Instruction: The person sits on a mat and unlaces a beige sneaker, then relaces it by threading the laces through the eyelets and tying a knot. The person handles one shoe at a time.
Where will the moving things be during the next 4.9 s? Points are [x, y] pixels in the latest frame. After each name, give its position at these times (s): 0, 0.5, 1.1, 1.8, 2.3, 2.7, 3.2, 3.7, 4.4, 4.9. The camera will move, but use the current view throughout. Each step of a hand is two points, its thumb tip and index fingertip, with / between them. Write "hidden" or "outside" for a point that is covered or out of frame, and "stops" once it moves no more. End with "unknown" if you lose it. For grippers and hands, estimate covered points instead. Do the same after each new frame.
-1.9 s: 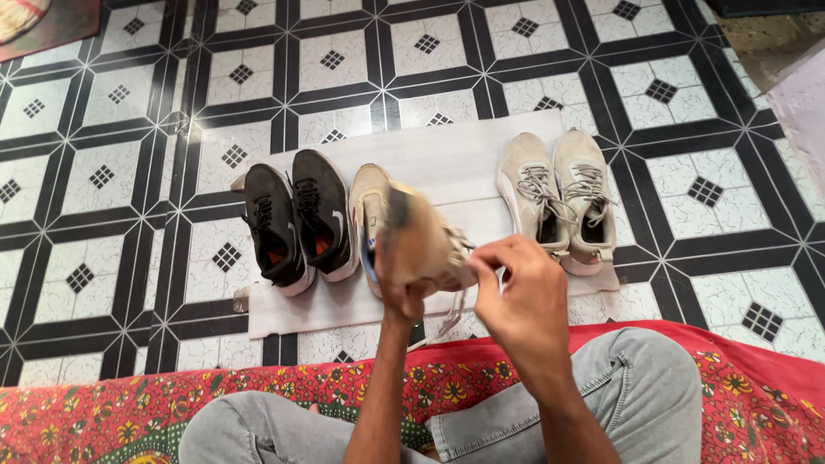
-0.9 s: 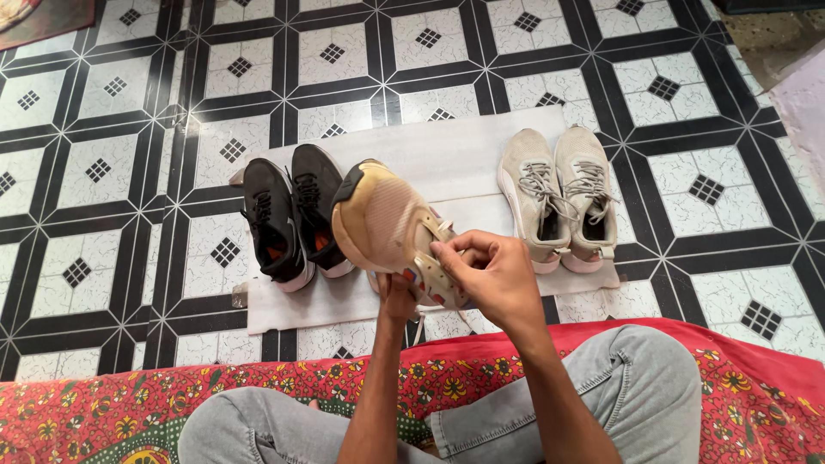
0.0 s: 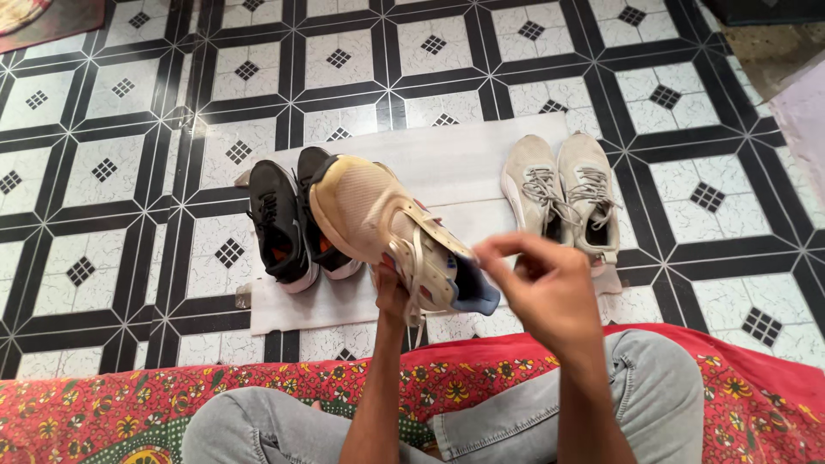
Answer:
beige sneaker with red stripes: [397, 237] [410, 243] [386, 232] [394, 237] [407, 243] [385, 233] [407, 237] [413, 236] [422, 232] [412, 230]
off-white shoelace: [412, 268] [440, 268] [403, 284] [421, 261] [442, 268] [423, 275] [438, 267] [448, 267] [453, 264] [444, 268]
left hand: [394, 271]/[391, 246] [406, 275]/[408, 260] [377, 263]/[384, 242] [391, 270]/[392, 250] [399, 277]/[400, 252] [381, 266]/[385, 241] [400, 269]/[402, 249] [408, 272]/[408, 237] [415, 259]/[418, 239] [393, 245]/[409, 233]
right hand: [468, 262]/[469, 257] [448, 255]/[448, 264] [434, 389]/[439, 386] [445, 253]/[446, 257] [451, 259]/[448, 271] [432, 306]/[434, 312] [450, 240]/[458, 205] [465, 230]/[469, 207] [466, 237]/[458, 220] [487, 214]/[486, 211]

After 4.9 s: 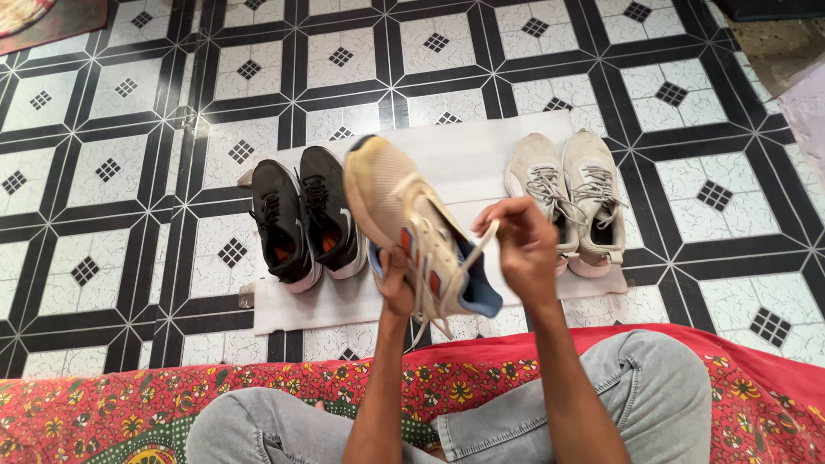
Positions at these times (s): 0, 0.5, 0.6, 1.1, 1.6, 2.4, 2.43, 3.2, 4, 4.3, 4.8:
beige sneaker with red stripes: [415, 229] [417, 231] [421, 232] [375, 232] [380, 237] [395, 233] [402, 232] [429, 238] [434, 242] [441, 243] [443, 242]
off-white shoelace: [447, 268] [444, 272] [452, 273] [461, 266] [425, 268] [444, 228] [444, 228] [457, 301] [467, 304] [474, 310] [474, 313]
left hand: [396, 245]/[412, 232] [407, 254]/[423, 237] [407, 254]/[423, 237] [355, 260]/[368, 243] [352, 261]/[367, 230] [368, 249]/[379, 242] [371, 249]/[383, 241] [405, 252]/[424, 249] [408, 254]/[429, 248] [416, 256]/[439, 245] [416, 254]/[441, 249]
right hand: [491, 213]/[490, 210] [446, 245]/[449, 234] [452, 239]/[451, 234] [535, 227]/[528, 218] [472, 228]/[476, 205] [499, 224]/[494, 221] [499, 227]/[491, 224] [452, 251]/[452, 236] [474, 251]/[451, 230] [490, 272]/[462, 231] [467, 243]/[461, 223]

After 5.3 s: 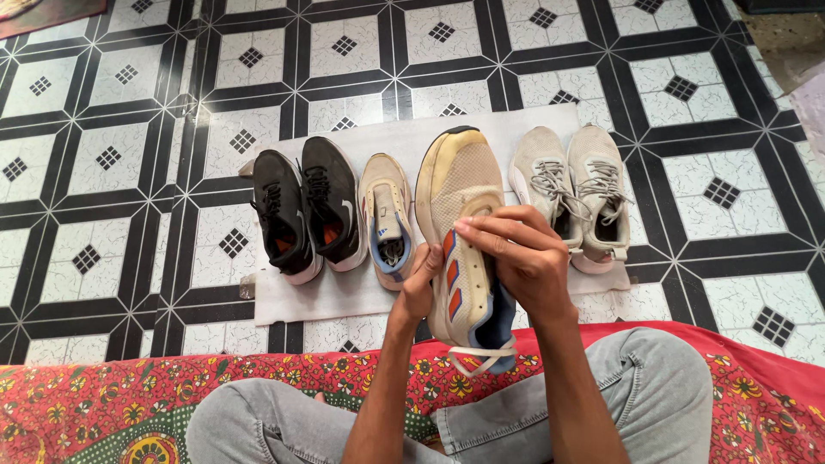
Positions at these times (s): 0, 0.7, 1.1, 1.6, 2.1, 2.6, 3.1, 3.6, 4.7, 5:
beige sneaker with red stripes: [462, 238] [460, 240] [458, 240] [454, 234] [428, 236] [348, 219] [345, 220] [395, 226] [428, 235] [438, 237]
off-white shoelace: [483, 342] [484, 340] [485, 340] [487, 334] [471, 304] [451, 279] [494, 250] [490, 257] [496, 220] [489, 218]
left hand: [434, 244]/[459, 247] [433, 241]/[465, 239] [433, 245]/[466, 238] [429, 249]/[453, 235] [392, 241]/[410, 213] [317, 244]/[328, 212] [312, 247]/[318, 215] [363, 230]/[372, 198] [396, 232]/[449, 221] [411, 229]/[432, 219]
right hand: [486, 238]/[463, 220] [480, 235]/[460, 209] [473, 239]/[458, 219] [488, 259]/[469, 191] [480, 258]/[486, 183] [472, 243]/[473, 206] [517, 217]/[517, 226] [490, 258]/[507, 250] [466, 239]/[468, 229] [475, 227]/[482, 225]

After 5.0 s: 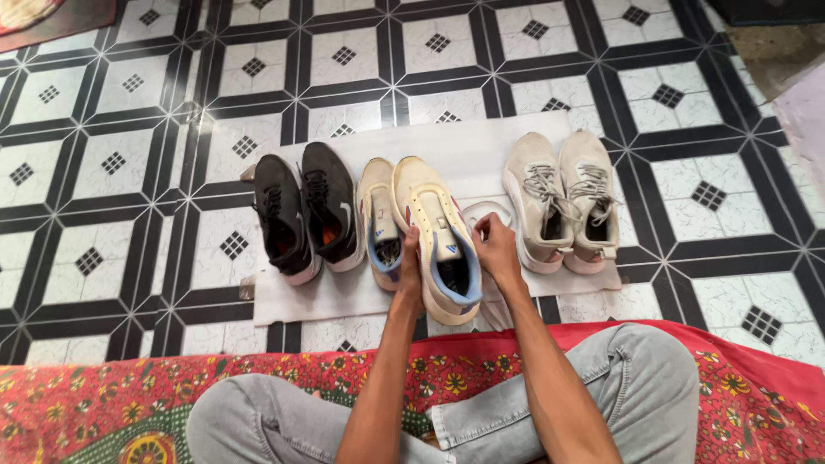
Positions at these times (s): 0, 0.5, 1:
beige sneaker with red stripes: [436, 237] [439, 234] [454, 235]
off-white shoelace: [486, 219] [498, 225] [522, 240]
left hand: [409, 229]/[429, 220] [408, 233]/[442, 228] [446, 234]/[440, 213]
right hand: [471, 228]/[479, 226] [470, 241]/[471, 241] [523, 189]/[522, 194]

